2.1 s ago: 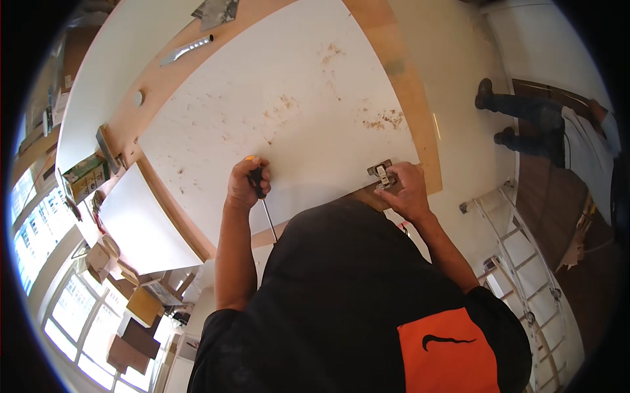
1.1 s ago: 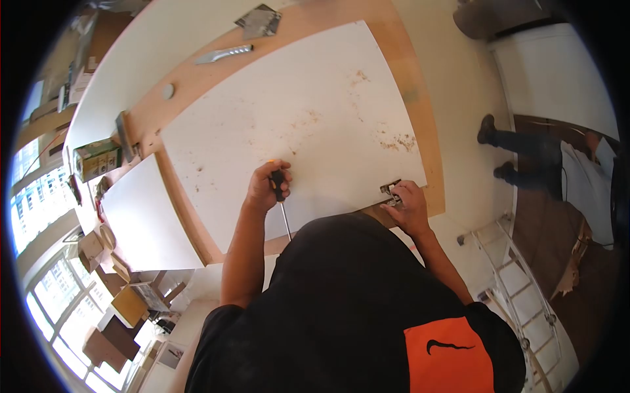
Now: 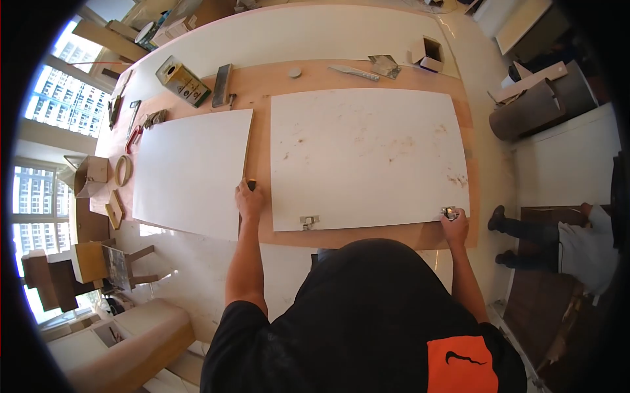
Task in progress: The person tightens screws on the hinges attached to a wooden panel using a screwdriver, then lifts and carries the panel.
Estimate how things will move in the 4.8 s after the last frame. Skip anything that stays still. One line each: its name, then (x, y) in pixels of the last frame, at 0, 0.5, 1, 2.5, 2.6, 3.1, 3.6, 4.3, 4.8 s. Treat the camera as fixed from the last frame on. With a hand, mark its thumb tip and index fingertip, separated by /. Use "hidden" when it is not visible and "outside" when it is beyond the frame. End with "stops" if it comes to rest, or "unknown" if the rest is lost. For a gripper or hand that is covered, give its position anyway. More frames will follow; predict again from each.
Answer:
black and orange screwdriver: (249, 195) (246, 207) stops
wooden cabinet door panel with hinges: (366, 157) (368, 155) (373, 185) (388, 154) (397, 125) (387, 72) (386, 74) (386, 77) (398, 81)
left hand: (258, 186)/(245, 180) (279, 221)/(269, 215) (276, 241)/(267, 238) (215, 197)/(221, 189) (208, 144)/(219, 150) (239, 5)/(235, 28) (238, 7)/(235, 32) (446, 100)/(438, 67) (462, 74)/(461, 35)
right hand: (443, 217)/(454, 211) (449, 208)/(452, 212) (443, 253)/(445, 257) (556, 206)/(550, 196) (564, 171)/(557, 165) (549, 73)/(543, 77) (544, 65)/(538, 71) (552, 74)/(544, 79) (560, 95)/(551, 98)

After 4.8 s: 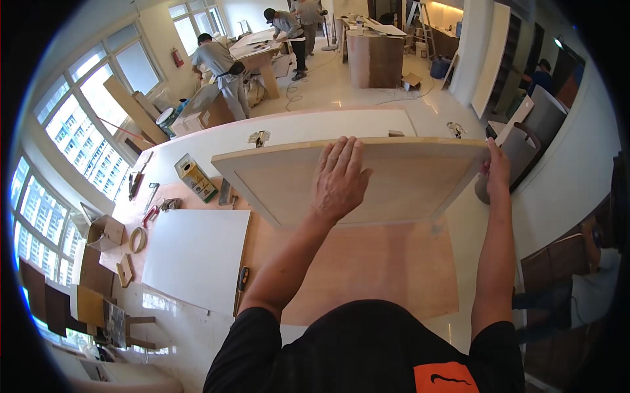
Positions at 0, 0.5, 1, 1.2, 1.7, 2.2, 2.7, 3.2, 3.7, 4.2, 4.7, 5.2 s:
wooden cabinet door panel with hinges: (359, 181) (383, 181) (379, 179) (368, 183) (369, 217) (361, 230) (373, 121) (399, 163) (396, 160) (384, 166) (363, 169) (383, 185)
left hand: (368, 170)/(358, 142) (312, 163)/(303, 146) (320, 168)/(307, 151) (250, 171)/(232, 162) (227, 219)/(237, 213) (188, 198)/(191, 187) unknown
right hand: (490, 139)/(485, 147) (493, 143)/(487, 153) (492, 142)/(486, 151) (494, 145)/(487, 155) (510, 192)/(494, 189) (529, 228)/(514, 223) (457, 245)/(437, 230) (427, 268)/(410, 257) (417, 270)/(398, 261) (414, 271)/(397, 263) (412, 269)/(393, 268) (424, 277)/(400, 285)

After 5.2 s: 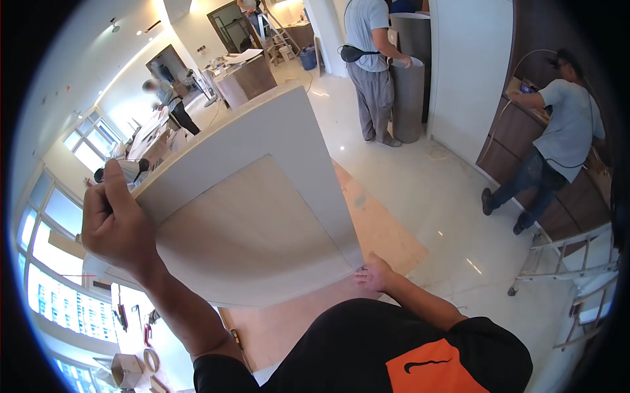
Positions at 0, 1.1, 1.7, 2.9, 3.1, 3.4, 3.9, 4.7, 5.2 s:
wooden cabinet door panel with hinges: (246, 216) (258, 250) (278, 392) outside outside (229, 345) (232, 304) (228, 320) (230, 324)
left hand: (113, 160)/(127, 195) (93, 307)/(77, 294) (142, 388)/(144, 367) outside (138, 383)/(142, 369) (112, 339)/(130, 333) (122, 303)/(145, 299) (106, 311)/(121, 306) (110, 316)/(111, 308)
right hand: (371, 251)/(358, 270) (360, 251)/(365, 190) (458, 304)/(413, 273) (471, 377)/(440, 372) (478, 324)/(449, 282) (429, 236)/(385, 211) (394, 175)/(368, 200) (397, 187)/(369, 202) (405, 194)/(376, 199)

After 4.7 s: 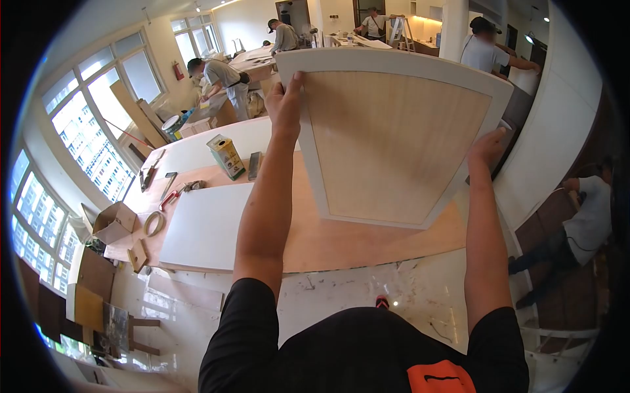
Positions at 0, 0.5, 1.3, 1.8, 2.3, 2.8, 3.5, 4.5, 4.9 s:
wooden cabinet door panel with hinges: (386, 145) (387, 148) (395, 146) (393, 148) (392, 146) (394, 134) (393, 123) (390, 150) (431, 130)
left hand: (298, 73)/(299, 86) (295, 79)/(295, 78) (298, 90)/(297, 88) (300, 105)/(300, 100) (296, 113)/(305, 115) (296, 106)/(303, 109) (294, 103)/(297, 107) (289, 177)/(298, 171) (333, 154)/(337, 157)
right hand: (501, 128)/(482, 138) (504, 131)/(485, 140) (505, 132)/(483, 141) (504, 133)/(484, 139) (498, 150)/(478, 158) (466, 176)/(453, 185) (435, 203)/(437, 200) (458, 183)/(449, 185) (494, 201)/(482, 210)

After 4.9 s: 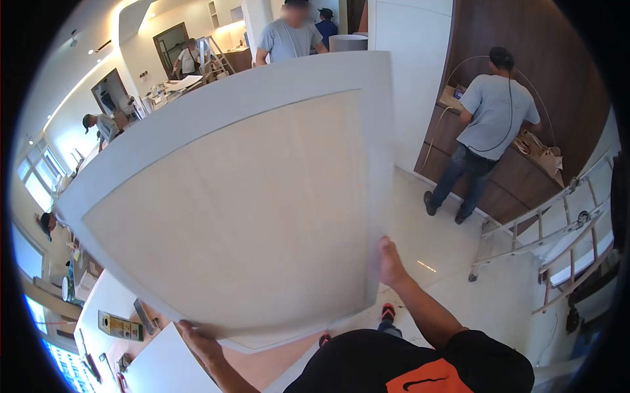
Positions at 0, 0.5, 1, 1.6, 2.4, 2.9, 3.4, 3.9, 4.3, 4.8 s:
wooden cabinet door panel with hinges: (251, 211) (470, 175) (513, 247) (476, 189) (411, 132) (324, 112) (307, 114) (271, 103) (248, 106) (230, 95)
left hand: (178, 324)/(185, 310) (414, 229)/(409, 233) (494, 225)/(482, 209) (446, 166)/(433, 158) (375, 155)/(364, 163) (327, 137)/(334, 147) (309, 136)/(309, 145) (270, 127)/(271, 133) (244, 123)/(248, 128) (227, 103)/(232, 106)
right hand: (386, 240)/(375, 253) (518, 228)/(506, 220) (522, 236)/(515, 231) (489, 175)/(481, 173) (399, 127)/(391, 130) (366, 111)/(356, 118) (343, 106)/(337, 117) (314, 93)/(308, 105) (288, 93)/(286, 105) (263, 88)/(261, 99)

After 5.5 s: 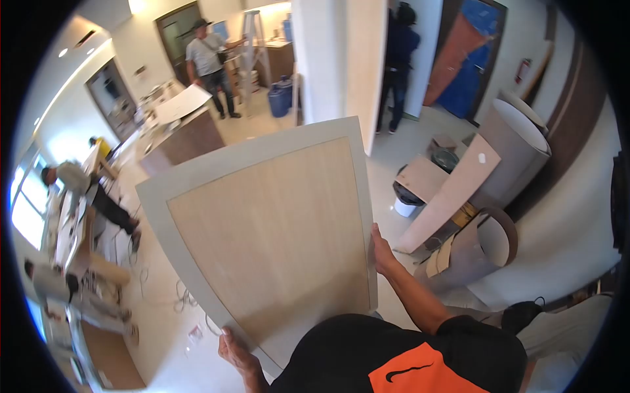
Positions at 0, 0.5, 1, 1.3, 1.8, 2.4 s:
wooden cabinet door panel with hinges: (276, 236) (346, 145) (380, 116) (383, 109) (395, 106) (402, 86)
left hand: (220, 330)/(240, 335) (278, 169)/(272, 186) (333, 96)/(329, 97) (341, 85)/(343, 84) (359, 77)/(365, 78) (371, 71)/(375, 71)
right hand: (376, 224)/(360, 236) (431, 166)/(418, 165) (444, 142)/(434, 143) (448, 136)/(443, 139) (441, 137)/(435, 137) (445, 102)/(440, 101)

